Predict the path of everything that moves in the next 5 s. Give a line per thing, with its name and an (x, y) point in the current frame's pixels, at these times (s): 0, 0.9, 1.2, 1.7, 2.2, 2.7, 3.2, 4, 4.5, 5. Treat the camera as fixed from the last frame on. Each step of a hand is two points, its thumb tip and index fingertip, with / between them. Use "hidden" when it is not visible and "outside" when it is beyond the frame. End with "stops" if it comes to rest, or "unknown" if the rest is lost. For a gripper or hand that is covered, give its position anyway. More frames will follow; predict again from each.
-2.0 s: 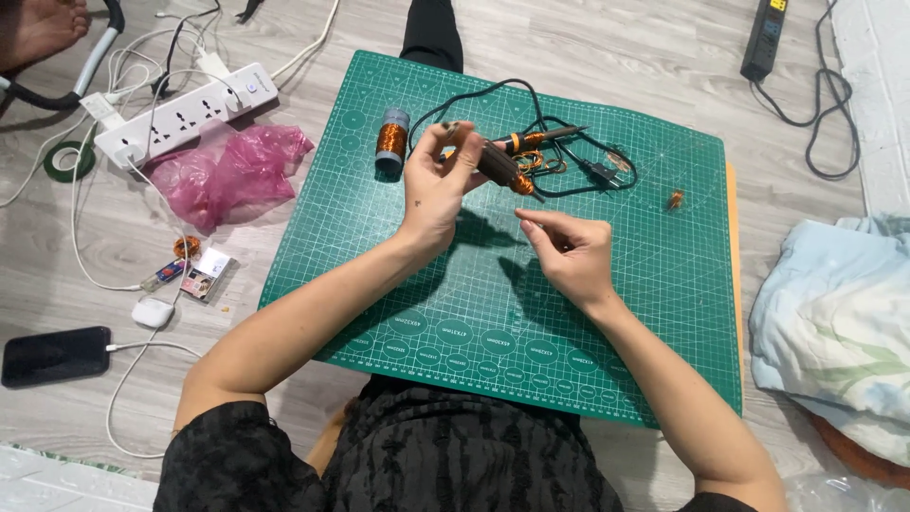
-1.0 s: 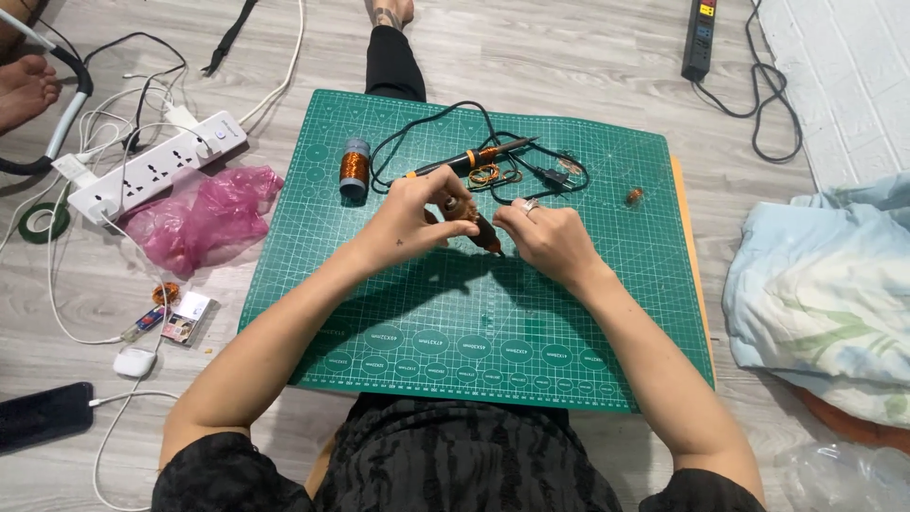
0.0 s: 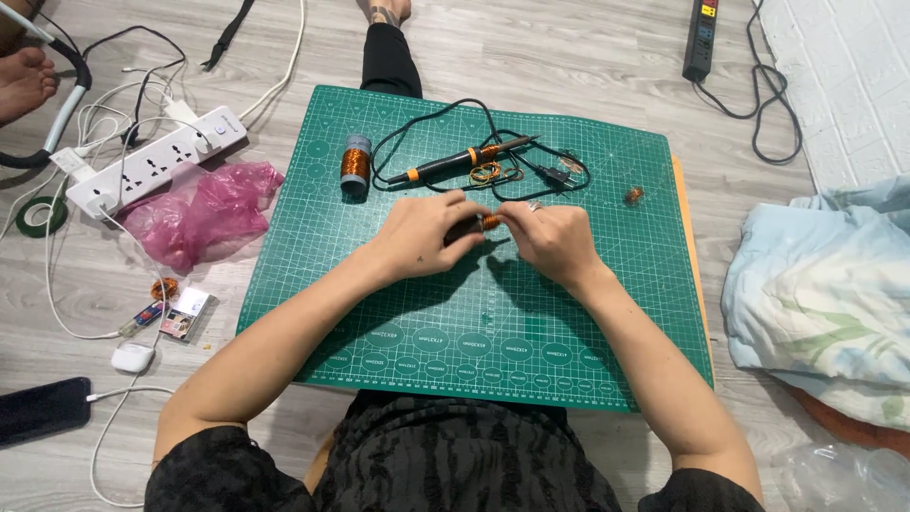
brown-handled tool wound with copper wire: (465, 228) (474, 247) (464, 215) (476, 222) (475, 241) (458, 196) (442, 176) (462, 195) (451, 187) (470, 251)
small loose copper wire coil: (634, 193) (608, 202) (604, 213) (594, 217) hidden hidden hidden hidden hidden hidden
left hand: (480, 238)/(482, 213) (488, 256)/(496, 216) (478, 218)/(485, 205) (487, 221)/(499, 212) (490, 243)/(498, 231) (466, 189)/(471, 181) (444, 162)/(451, 157) (474, 190)/(479, 181) (466, 179)/(471, 171) (485, 249)/(493, 226)
right hand: (504, 210)/(506, 209) (508, 202)/(508, 207) (507, 206)/(497, 207) (506, 217)/(496, 214) (509, 209)/(506, 207) (509, 203)/(502, 192) (494, 228)/(489, 196) (496, 207)/(508, 185) (508, 210)/(490, 204) (505, 207)/(501, 205)

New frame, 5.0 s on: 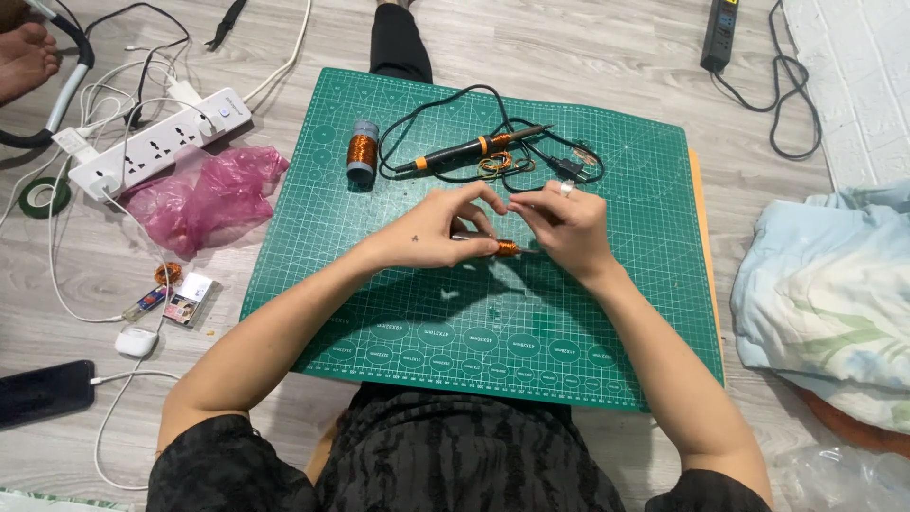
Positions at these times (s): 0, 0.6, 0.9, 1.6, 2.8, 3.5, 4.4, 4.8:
brown-handled tool wound with copper wire: (476, 243) (460, 194) (469, 201) (477, 232) (470, 224) (466, 216) (463, 212) (468, 217)
small loose copper wire coil: hidden hidden hidden hidden (534, 176) (511, 195) (504, 210) (498, 214)
left hand: (492, 242)/(501, 219) (474, 189)/(485, 178) (479, 183)/(489, 171) (496, 222)/(499, 220) (488, 203)/(498, 197) (481, 193)/(495, 185) (479, 184)/(499, 178) (483, 193)/(502, 185)
right hand: (514, 199)/(510, 197) (506, 205)/(501, 206) (506, 211)/(494, 206) (512, 205)/(504, 207) (529, 184)/(539, 164) (520, 194)/(517, 183) (523, 207)/(519, 172) (497, 234)/(509, 200)

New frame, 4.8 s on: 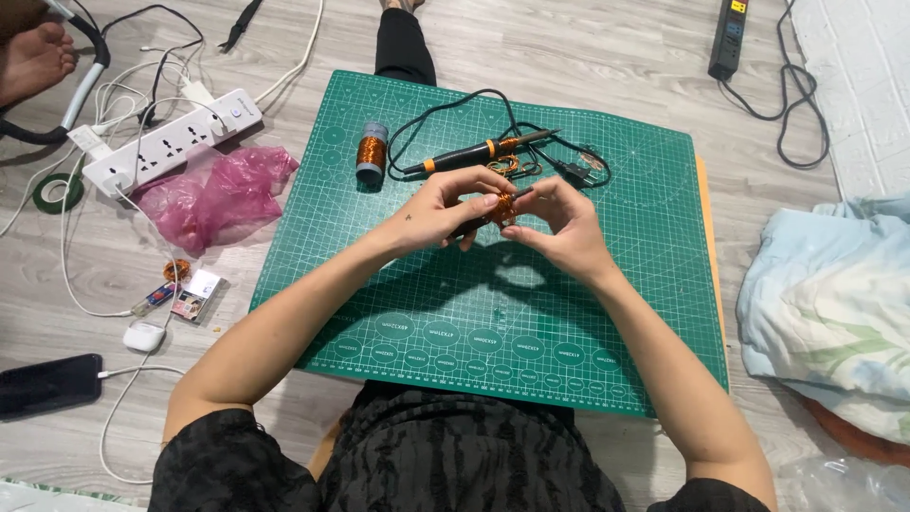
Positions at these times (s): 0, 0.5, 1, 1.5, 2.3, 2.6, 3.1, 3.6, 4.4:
brown-handled tool wound with copper wire: (476, 219) (480, 224) (483, 234) (476, 219) (469, 209) (480, 221) (490, 249) (461, 202) (462, 190)
small loose copper wire coil: (506, 216) (527, 216) (526, 213) (524, 162) (525, 164) (523, 177) (512, 199) (502, 220) hidden
left hand: (492, 195)/(511, 187) (496, 206)/(515, 200) (499, 211)/(520, 210) (488, 192)/(509, 189) (473, 176)/(497, 168) (487, 192)/(510, 189) (503, 229)/(520, 236) (477, 178)/(496, 177) (472, 160)/(495, 154)
right hand: (505, 236)/(518, 202) (503, 221)/(521, 190) (509, 208)/(532, 186) (535, 195)/(537, 177) (531, 198)/(537, 194) (520, 202)/(558, 162) (529, 196)/(529, 196) (515, 222)/(515, 191) (538, 194)/(534, 174)

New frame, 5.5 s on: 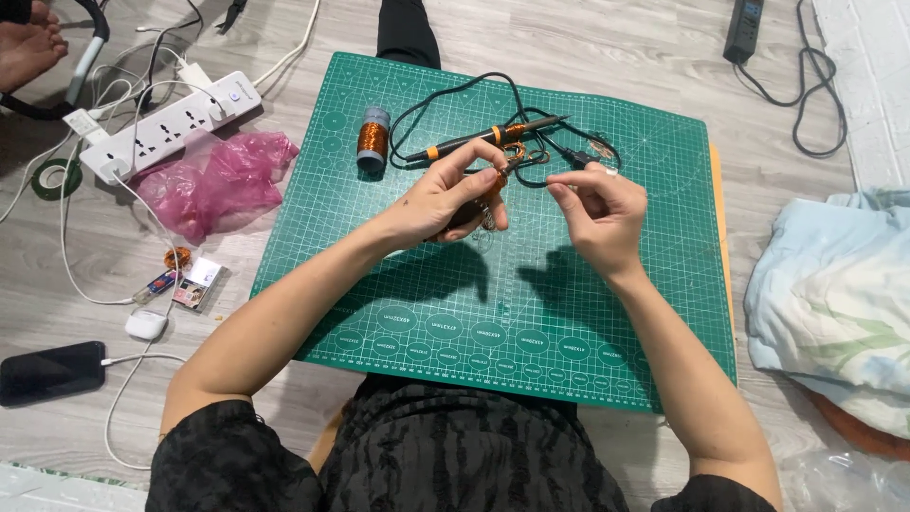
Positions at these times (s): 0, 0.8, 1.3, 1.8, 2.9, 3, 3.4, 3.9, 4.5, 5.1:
small loose copper wire coil: (486, 218) (496, 220) (494, 230) (496, 211) (499, 227) (498, 228) (497, 228) (495, 220) (497, 208) (506, 211)
left hand: (490, 167)/(504, 169) (502, 184)/(510, 184) (506, 187)/(515, 186) (498, 178)/(506, 174) (512, 197)/(517, 192) (512, 199)/(518, 193) (512, 195)/(517, 191) (504, 182)/(514, 179) (488, 165)/(502, 167) (510, 188)/(500, 185)
right hand: (550, 184)/(547, 180) (543, 185)/(545, 182) (536, 194)/(539, 192) (542, 195)/(546, 194) (534, 205)/(531, 205) (531, 206)/(529, 208) (529, 206)/(527, 210) (539, 193)/(534, 192) (541, 208)/(558, 212) (521, 204)/(530, 192)

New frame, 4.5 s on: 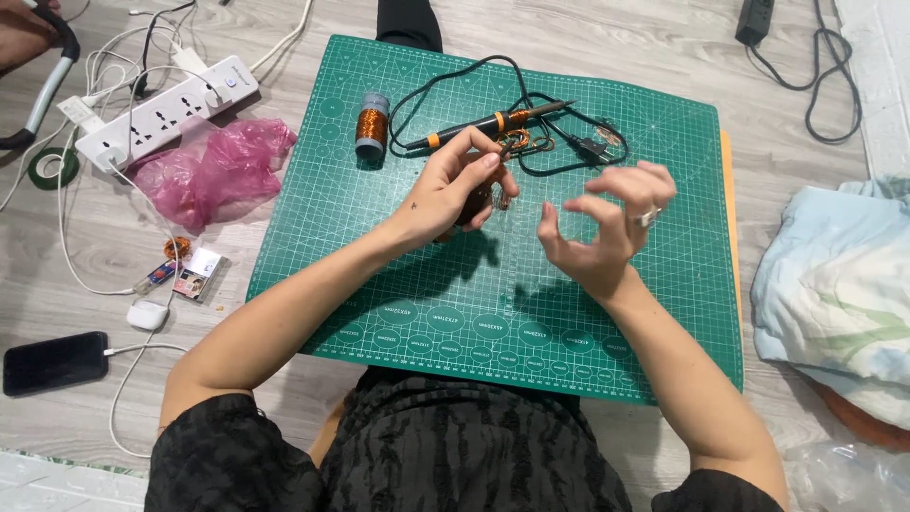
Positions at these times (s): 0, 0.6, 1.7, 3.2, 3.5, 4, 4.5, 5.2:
brown-handled tool wound with copper wire: (475, 196) (470, 191) (459, 187) (454, 186) (456, 189) stops
small loose copper wire coil: (499, 198) (507, 202) (510, 215) (526, 224) (528, 233) (523, 229) (520, 222) (545, 234)
left hand: (490, 154)/(504, 156) (512, 178)/(502, 174) (507, 182)/(505, 173) (504, 174)/(497, 168) (505, 181)/(497, 176) (508, 190)/(501, 187) (506, 180)/(508, 170) (507, 177)/(510, 170)
right hand: (544, 198)/(561, 202) (523, 194)/(533, 182) (538, 188)/(519, 195) (520, 195)/(517, 190) (518, 199)/(520, 184) (523, 201)/(511, 196) (517, 207)/(509, 198) (533, 198)/(524, 178)

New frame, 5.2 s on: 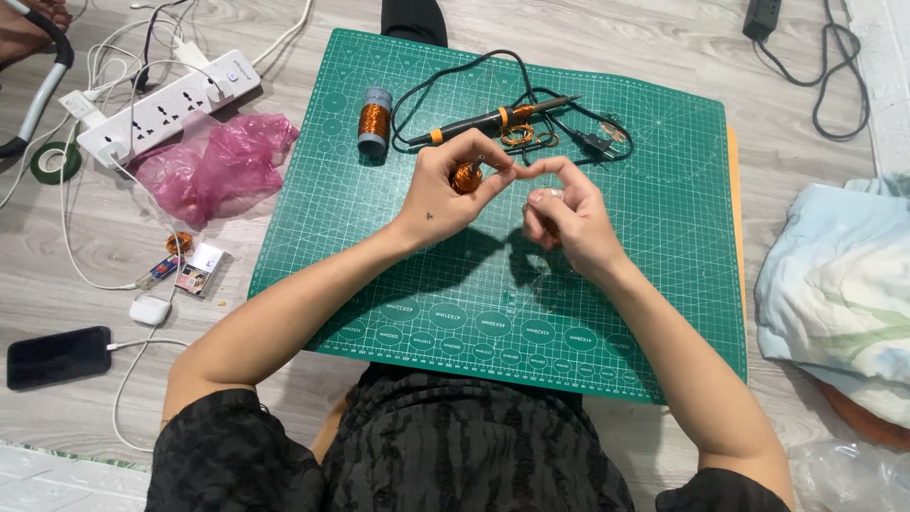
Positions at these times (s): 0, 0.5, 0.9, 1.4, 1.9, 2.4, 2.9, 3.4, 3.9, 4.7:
brown-handled tool wound with copper wire: (464, 185) (457, 182) (419, 149) (406, 144) (405, 144) (434, 165) (450, 172) (453, 183) (447, 180) (437, 176)
small loose copper wire coil: (547, 230) (553, 244) (549, 163) (529, 126) (514, 133) (533, 180) (538, 194) (533, 205) (526, 215) (512, 206)
left hand: (510, 173)/(513, 165) (504, 160)/(504, 158) (462, 122)/(459, 116) (450, 116)/(441, 115) (437, 113)/(431, 110) (471, 154)/(467, 147) (477, 168)/(482, 162) (477, 185)/(477, 169) (484, 184)/(490, 164) (510, 215)/(521, 193)
right hand: (536, 194)/(527, 173) (527, 213)/(509, 218) (594, 150)/(568, 184) (647, 137)/(626, 163) (725, 116)/(706, 155) (722, 105)/(715, 115) (633, 126)/(666, 94) (548, 204)/(535, 188) (539, 209)/(529, 201) (534, 189)/(527, 198)

